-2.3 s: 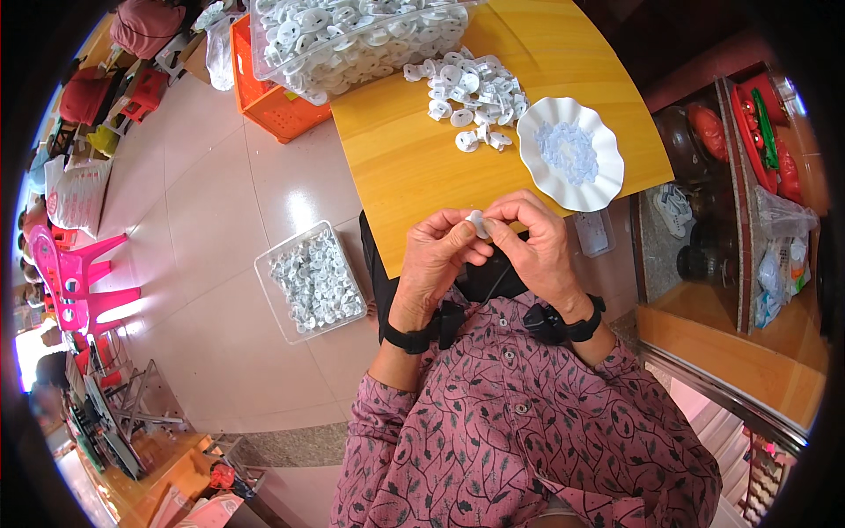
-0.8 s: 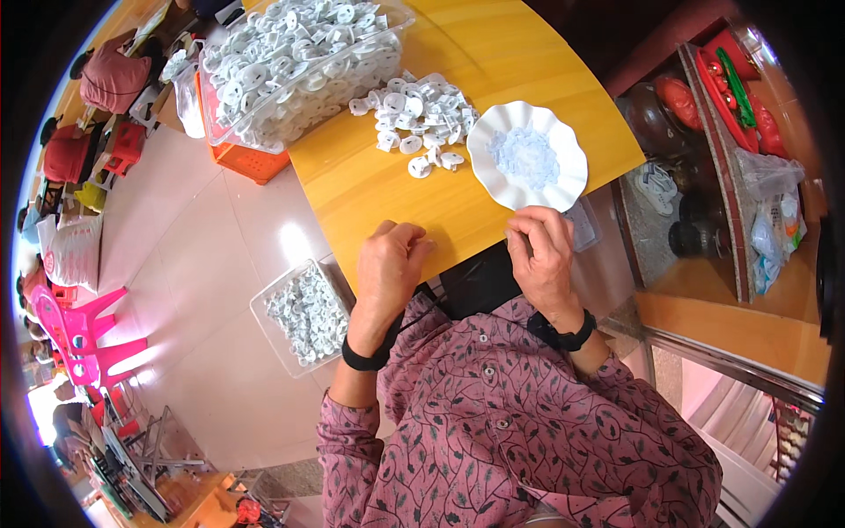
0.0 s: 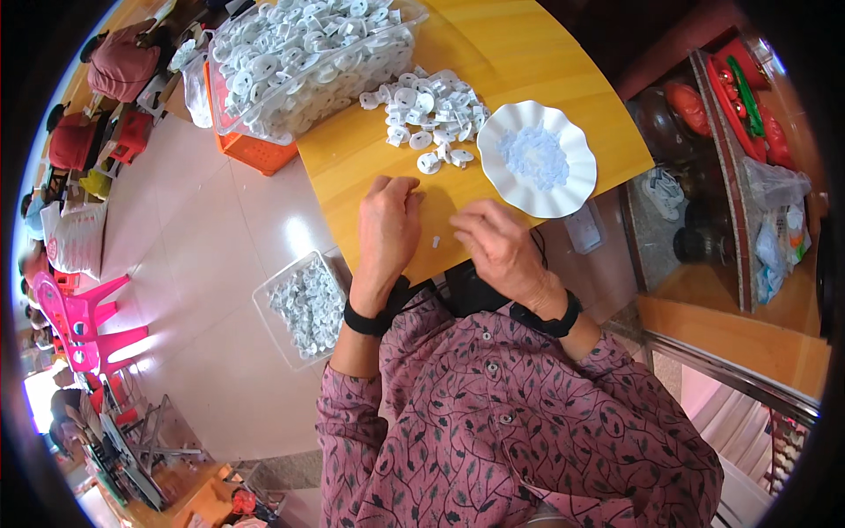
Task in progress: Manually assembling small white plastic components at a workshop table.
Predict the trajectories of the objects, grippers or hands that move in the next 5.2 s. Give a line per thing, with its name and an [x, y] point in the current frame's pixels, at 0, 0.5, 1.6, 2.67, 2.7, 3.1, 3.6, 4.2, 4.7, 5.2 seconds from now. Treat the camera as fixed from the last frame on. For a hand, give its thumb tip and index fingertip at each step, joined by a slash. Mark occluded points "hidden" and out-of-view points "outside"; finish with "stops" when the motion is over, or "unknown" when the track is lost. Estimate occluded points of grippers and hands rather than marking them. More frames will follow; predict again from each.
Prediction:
white plastic disc: [428, 164] [428, 164] [444, 227] [458, 253] [458, 253] [457, 254] [448, 251] stops
tiny translucent plastic insert: [436, 242] hidden [483, 231] [467, 245] [467, 245] hidden hidden hidden hidden hidden
left hand: [411, 197]/[412, 185] [418, 176]/[412, 162] [425, 228]/[442, 206] [456, 257]/[464, 242] [456, 258]/[464, 242] [452, 258]/[460, 239] [435, 253]/[447, 228] [428, 253]/[441, 230] [430, 253]/[441, 231] [441, 258]/[445, 233]
right hand: [465, 234]/[462, 218] [461, 269]/[447, 245] [486, 232]/[487, 229] [473, 241]/[482, 238] [474, 241]/[483, 238] [471, 238]/[475, 242] [464, 237]/[461, 240] [466, 249]/[471, 243] [461, 249]/[468, 243] [459, 250]/[464, 246]

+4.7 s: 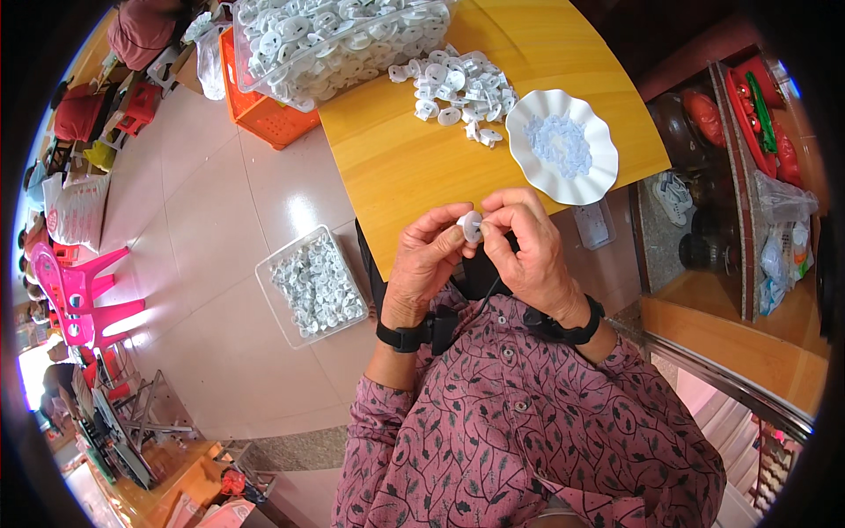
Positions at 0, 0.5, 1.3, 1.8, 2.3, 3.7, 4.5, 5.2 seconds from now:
white plastic disc: [473, 131] [473, 131] [473, 131] [473, 131] [473, 131] [456, 170] [463, 184] [473, 191]
left hand: [454, 230]/[466, 208] [464, 236]/[469, 211] [457, 228]/[465, 211] [452, 224]/[460, 206] [362, 45]/[377, 48] [453, 173]/[450, 159] [457, 200]/[455, 172] [468, 199]/[464, 178]
right hand: [488, 227]/[495, 221] [484, 228]/[490, 225] [483, 225]/[490, 224] [483, 223]/[487, 222] [503, 226]/[507, 222] [541, 204]/[558, 179] [545, 197]/[551, 192] [535, 203]/[531, 194]

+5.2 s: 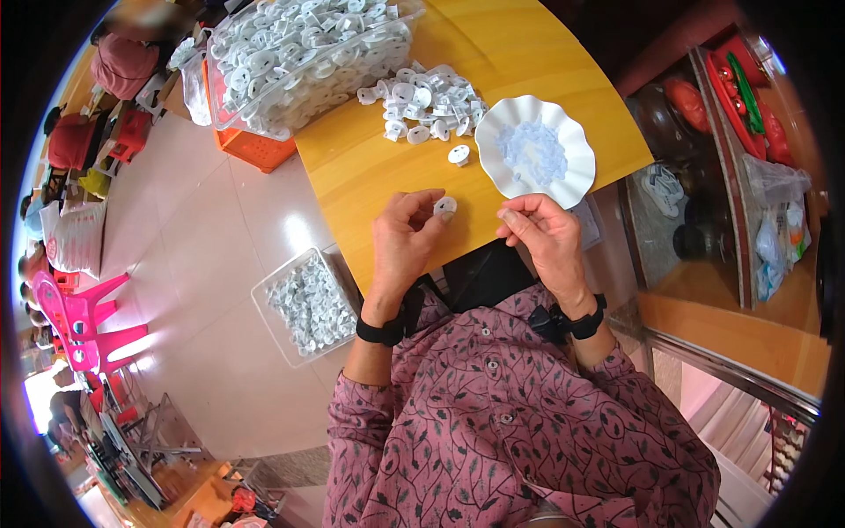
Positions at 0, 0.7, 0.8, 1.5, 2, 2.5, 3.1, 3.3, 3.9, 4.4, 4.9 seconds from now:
white plastic disc: [445, 207] [458, 227] [460, 229] [459, 226] [458, 228] [457, 231] [452, 232] [452, 232] [447, 232] hidden hidden
tiny translucent plastic insert: [502, 213] [476, 222] [473, 224] hidden hidden hidden hidden hidden hidden hidden hidden
left hand: [443, 214]/[439, 194] [457, 232]/[458, 207] [458, 234]/[460, 208] [453, 241]/[453, 212] [457, 243]/[451, 215] [459, 249]/[451, 220] [450, 245]/[448, 221] [451, 244]/[449, 221] [448, 242]/[446, 219] [377, 115]/[386, 117] [404, 150]/[405, 149]
right hand: [509, 213]/[505, 204] [483, 225]/[479, 217] [483, 225]/[479, 217] [479, 232]/[482, 226] [475, 235]/[478, 229] [471, 237]/[476, 230] [467, 238]/[471, 228] [467, 237]/[474, 230] [466, 235]/[468, 229] [488, 238]/[489, 232] [518, 209]/[527, 188]

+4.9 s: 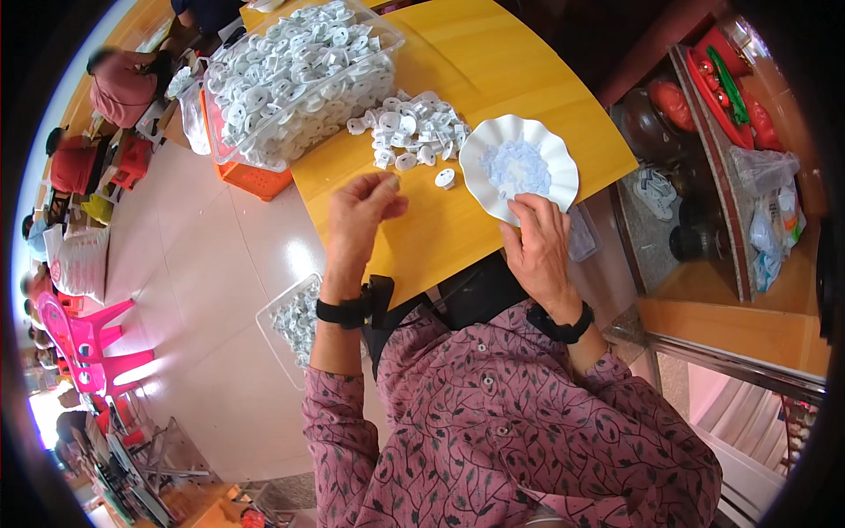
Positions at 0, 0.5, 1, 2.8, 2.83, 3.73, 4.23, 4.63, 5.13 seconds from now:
white plastic disc: [445, 178] [447, 181] [440, 206] [425, 226] [425, 226] [425, 226] [425, 226] [425, 226] [442, 229]
tiny translucent plastic insert: hidden hidden hidden [471, 232] [471, 234] [455, 246] [446, 245] [450, 246] [459, 240]
left hand: [393, 177]/[395, 177] [448, 189]/[446, 169] [446, 214]/[439, 197] [424, 247]/[420, 241] [423, 247]/[419, 241] [448, 252]/[454, 251] [439, 250]/[450, 254] [426, 241]/[426, 243] [435, 236]/[425, 224]
right hand: [505, 227]/[512, 205] [497, 223]/[500, 212] [511, 213]/[510, 205] [472, 230]/[471, 220] [473, 229]/[472, 220] [458, 237]/[455, 225] [461, 236]/[455, 231] [458, 249]/[461, 250] [467, 242]/[465, 243]

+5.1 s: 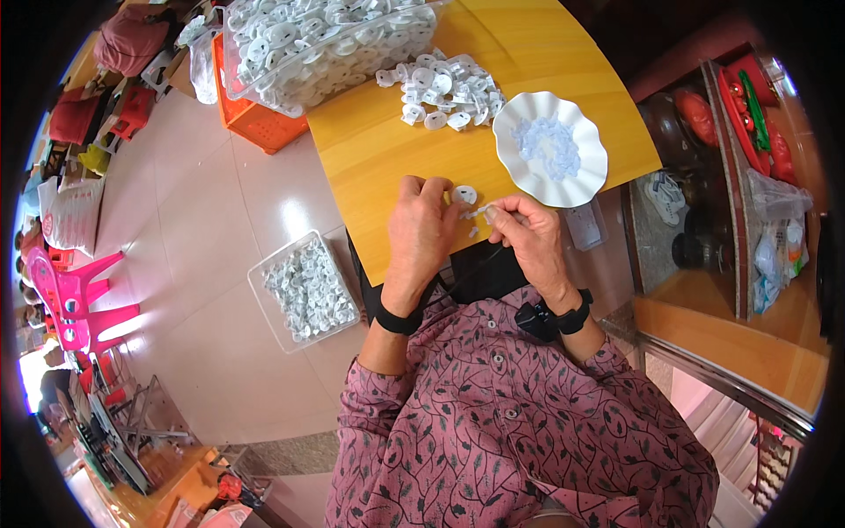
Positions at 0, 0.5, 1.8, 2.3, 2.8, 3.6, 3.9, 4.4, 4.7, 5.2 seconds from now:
white plastic disc: [463, 197] [469, 197] [458, 223] [449, 227] [448, 228] [440, 228] [442, 227] [440, 229] [437, 227] hidden
left hand: [455, 203]/[446, 189] [464, 205]/[460, 191] [450, 234]/[453, 202] [441, 240]/[444, 207] [443, 241]/[444, 209] [432, 231]/[440, 214] [434, 231]/[441, 215] [435, 233]/[441, 219] [424, 224]/[438, 215] [372, 87]/[389, 108]
right hand: [491, 213]/[488, 214] [498, 204]/[494, 199] [477, 225]/[480, 217] [467, 231]/[470, 224] [464, 235]/[466, 229] [455, 240]/[460, 233] [454, 236]/[459, 233] [455, 238]/[458, 235] [457, 233]/[459, 230] [469, 241]/[474, 237]

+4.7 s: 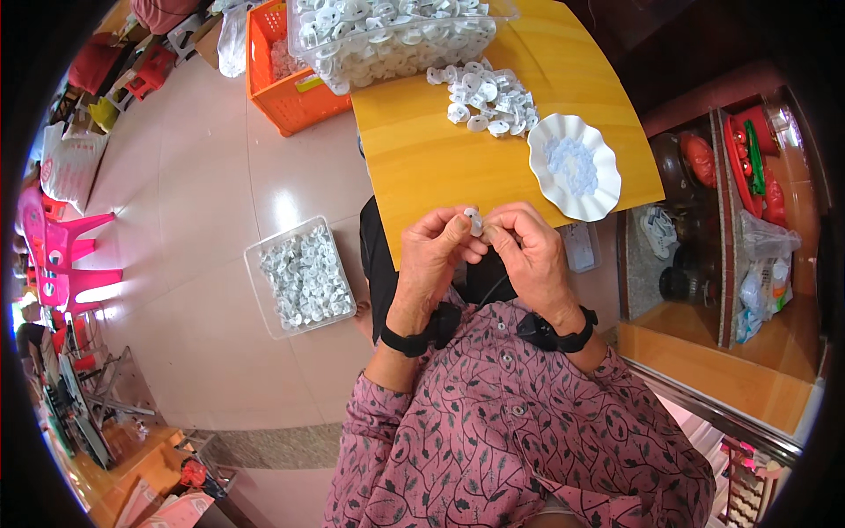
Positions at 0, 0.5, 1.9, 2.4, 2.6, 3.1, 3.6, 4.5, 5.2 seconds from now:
white plastic disc: hidden hidden hidden [433, 171] [433, 171] [437, 178] [475, 215] [479, 229] [478, 235]
left hand: [461, 216]/[472, 211] [440, 78]/[445, 103] [457, 158]/[466, 135] [428, 162]/[429, 141] [428, 175]/[418, 158] [438, 187]/[429, 167] [465, 227]/[466, 197] [468, 237]/[471, 212] [477, 251]/[479, 222]
right hand: [492, 228]/[494, 225] [498, 239]/[504, 236] [509, 244]/[505, 231] [509, 250]/[505, 235] [510, 247]/[507, 239] [517, 241]/[517, 237] [516, 227]/[513, 220] unknown

